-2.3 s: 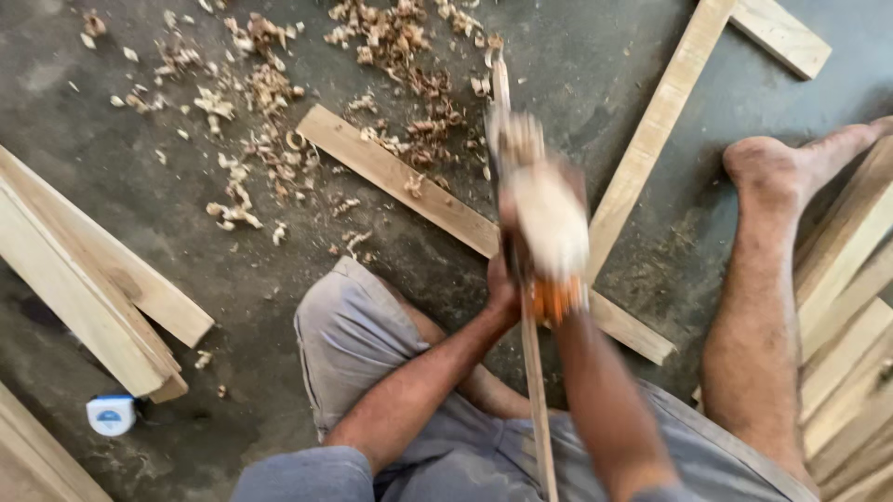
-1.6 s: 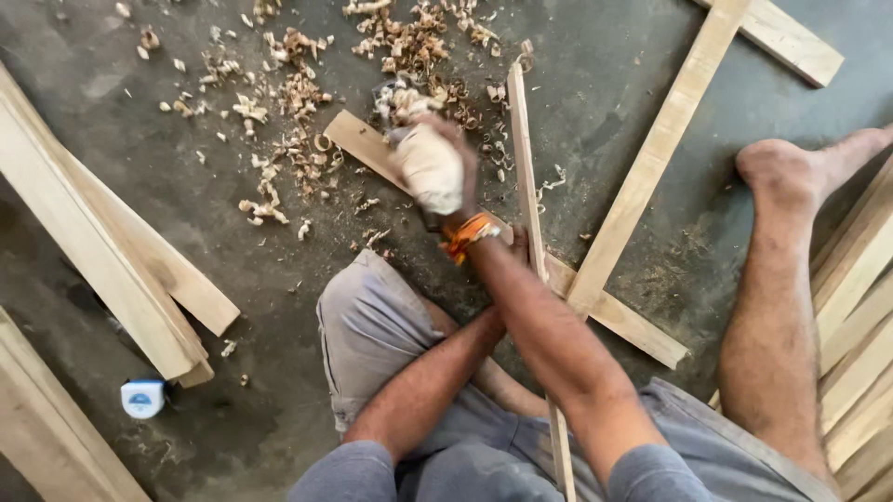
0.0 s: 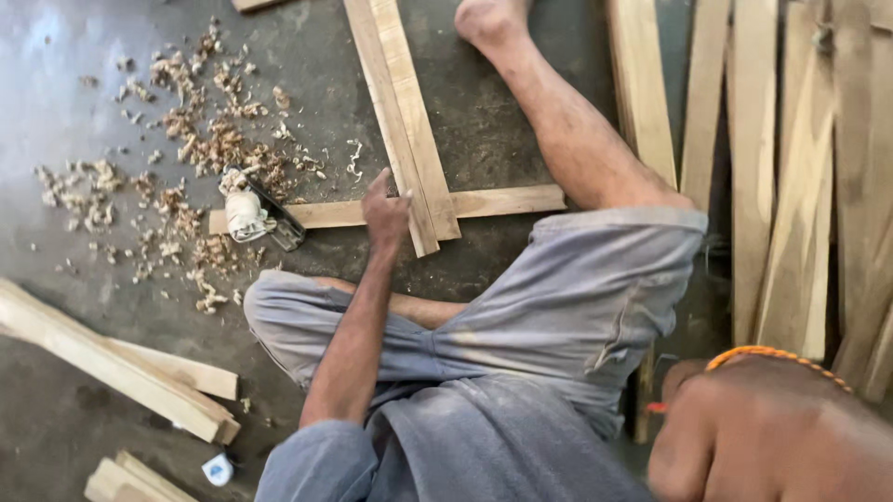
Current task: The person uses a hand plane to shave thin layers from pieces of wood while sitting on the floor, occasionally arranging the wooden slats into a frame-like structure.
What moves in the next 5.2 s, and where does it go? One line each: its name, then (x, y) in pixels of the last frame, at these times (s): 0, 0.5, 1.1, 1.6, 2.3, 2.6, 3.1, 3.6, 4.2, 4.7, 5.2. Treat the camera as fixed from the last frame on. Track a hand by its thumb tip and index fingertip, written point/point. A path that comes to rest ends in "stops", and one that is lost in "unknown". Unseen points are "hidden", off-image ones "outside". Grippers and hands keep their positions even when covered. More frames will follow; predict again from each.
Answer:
pale wooden slat: (388, 105) (344, 139) (344, 139) (344, 139) (383, 124) (386, 129) (390, 117) (391, 114) (397, 101) (397, 107) (394, 93)
yellowish wooden slat: (412, 95) (412, 95) (412, 95) (412, 95) (424, 118) (422, 122) (417, 108) (417, 108) (419, 96) (418, 101) (416, 90)
left hand: (408, 195)/(384, 172) (383, 213)/(369, 201) (389, 217)/(375, 204) (385, 207)/(367, 192) (409, 164)/(387, 146) (410, 167)/(389, 151) (481, 296)/(460, 292) (462, 229)/(452, 213) (439, 242)/(405, 205) stops

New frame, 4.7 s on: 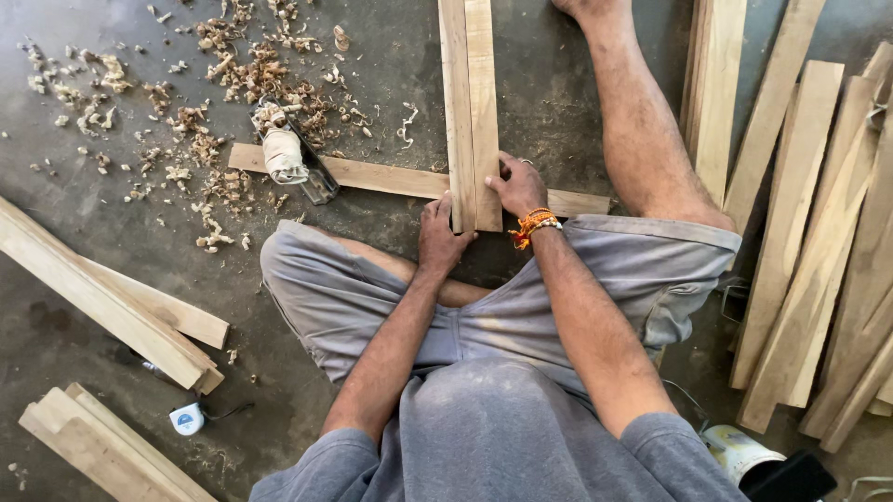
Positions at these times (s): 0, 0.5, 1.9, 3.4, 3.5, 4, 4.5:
hand plane with cloth-wrapped handle: (292, 153) (292, 153) (292, 153) (275, 147) (269, 145) (346, 151) (364, 159)
pale wooden slat: (456, 95) (455, 81) (442, 53) stops
yellowish wooden slat: (483, 92) (479, 80) (500, 109) (409, 186) (411, 184) (423, 203) (438, 208)
left hand: (474, 235)/(448, 192) (472, 230)/(444, 191) (437, 181)/(437, 171) (388, 149)/(427, 161) (389, 150)/(427, 160) (393, 154)/(430, 152) (413, 158)/(439, 156)
right hand: (487, 181)/(497, 155) (488, 174)/(496, 149) (521, 200)/(531, 191) (286, 159)/(291, 133) (288, 151)/(286, 136) (358, 175)/(368, 131) (378, 194)/(382, 153)

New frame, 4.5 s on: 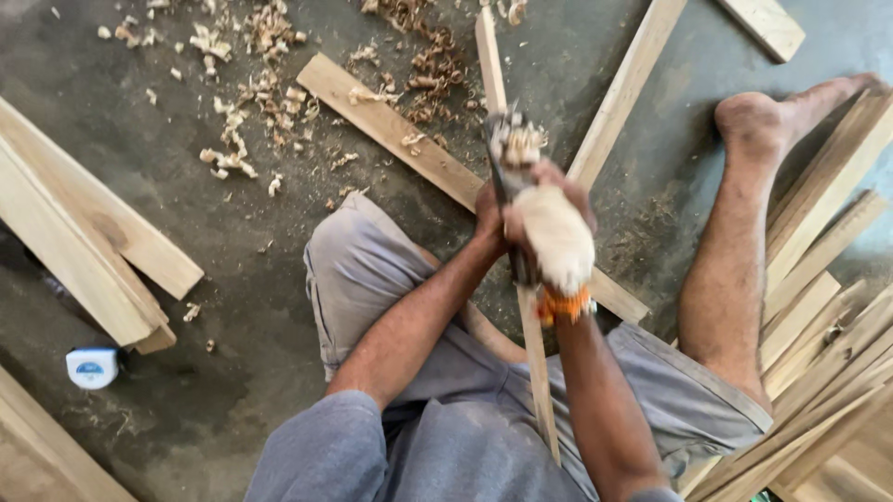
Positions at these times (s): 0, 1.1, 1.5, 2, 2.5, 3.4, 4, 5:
hand plane with cloth-wrapped handle: (530, 202) (532, 183) (531, 176) (509, 19) (553, 235) (520, 75) (541, 212) (512, 1)
left hand: (498, 168)/(519, 176) (494, 169)/(520, 187) (491, 171)/(522, 183) (494, 173)/(519, 200) (510, 170)/(529, 188) (492, 164)/(521, 187) (496, 173)/(521, 181) (492, 172)/(522, 195)
right hand: (511, 242)/(550, 205) (535, 209)/(536, 178) (521, 220)/(531, 183) (534, 134)/(539, 98) (542, 258)/(560, 218) (540, 128)/(546, 93) (526, 248)/(556, 207) (523, 87)/(547, 50)

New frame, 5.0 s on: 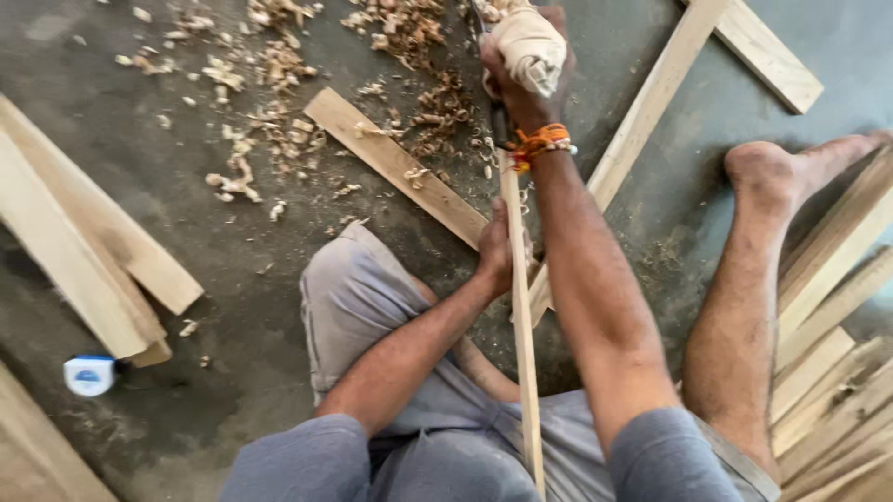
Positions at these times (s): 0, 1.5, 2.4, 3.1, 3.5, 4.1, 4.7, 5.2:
hand plane with cloth-wrapped handle: (513, 49) (517, 55) (526, 149) (517, 118) (545, 224) (414, 163) (421, 159) (421, 159)
yellowish wooden slat: (520, 272) (523, 278) (525, 286) (520, 279) (529, 287) (522, 288) (534, 292) (735, 255)
left hand: (491, 205)/(519, 227) (498, 211)/(523, 234) (502, 202)/(525, 225) (505, 209)/(526, 224) (513, 216)/(530, 230) (510, 220)/(530, 239) (508, 194)/(535, 229) (574, 237)/(558, 210)
right hand: (522, 130)/(547, 96) (530, 152)/(550, 123) (527, 193)/(551, 157) (522, 196)/(546, 159) (514, 271)/(544, 238) (392, 177)/(412, 134) (525, 400)/(549, 344) (644, 289)/(650, 266)

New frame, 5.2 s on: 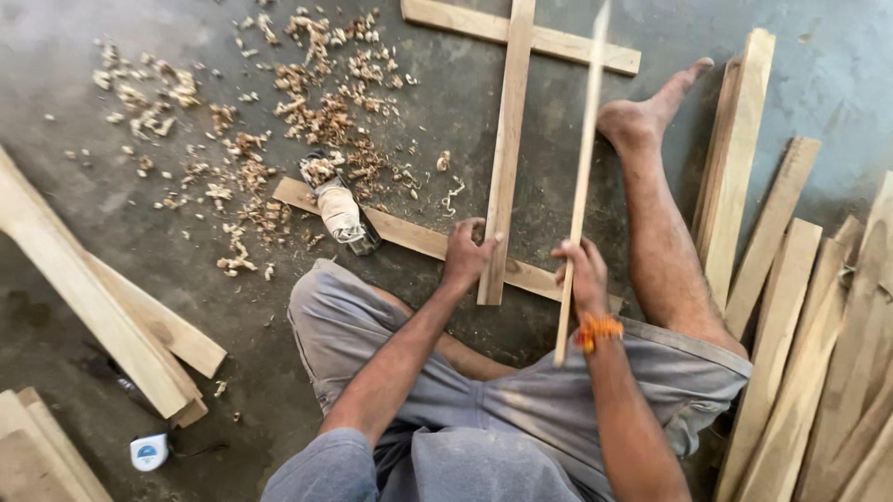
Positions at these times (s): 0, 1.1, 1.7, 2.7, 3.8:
pale wooden slat: (508, 139) (520, 144) (515, 173) (528, 154) (528, 154)
yellowish wooden slat: (582, 188) (545, 151) (534, 177) (552, 161) (552, 161)
left hand: (498, 236)/(481, 222) (508, 246)/(488, 213) (504, 253)/(484, 219) (441, 268)/(422, 240) (365, 268)/(332, 241)
right hand: (560, 251)/(569, 237) (517, 222)/(535, 204) (516, 228)/(531, 207) (578, 254)/(590, 235) (680, 261)/(700, 249)

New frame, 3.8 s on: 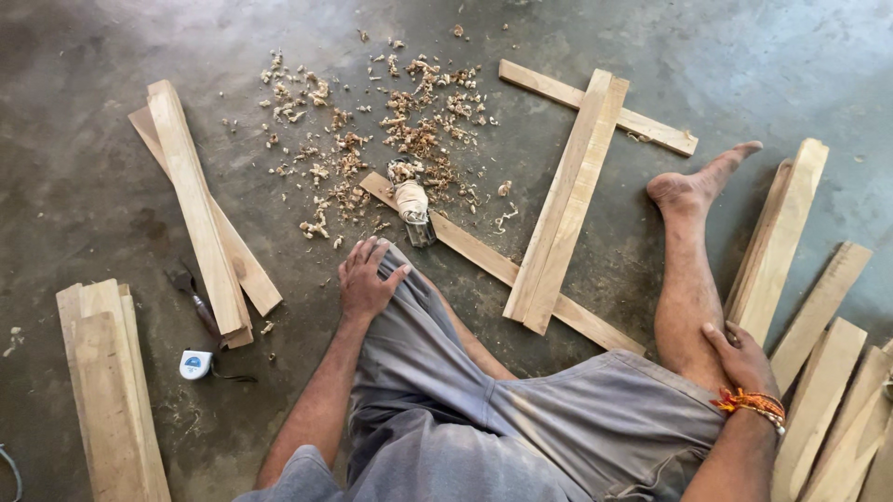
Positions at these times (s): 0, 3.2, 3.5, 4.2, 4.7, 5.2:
right hand: (703, 323)/(728, 321) (713, 332)/(735, 327) (709, 328)/(732, 323) (713, 324)/(740, 318) stops

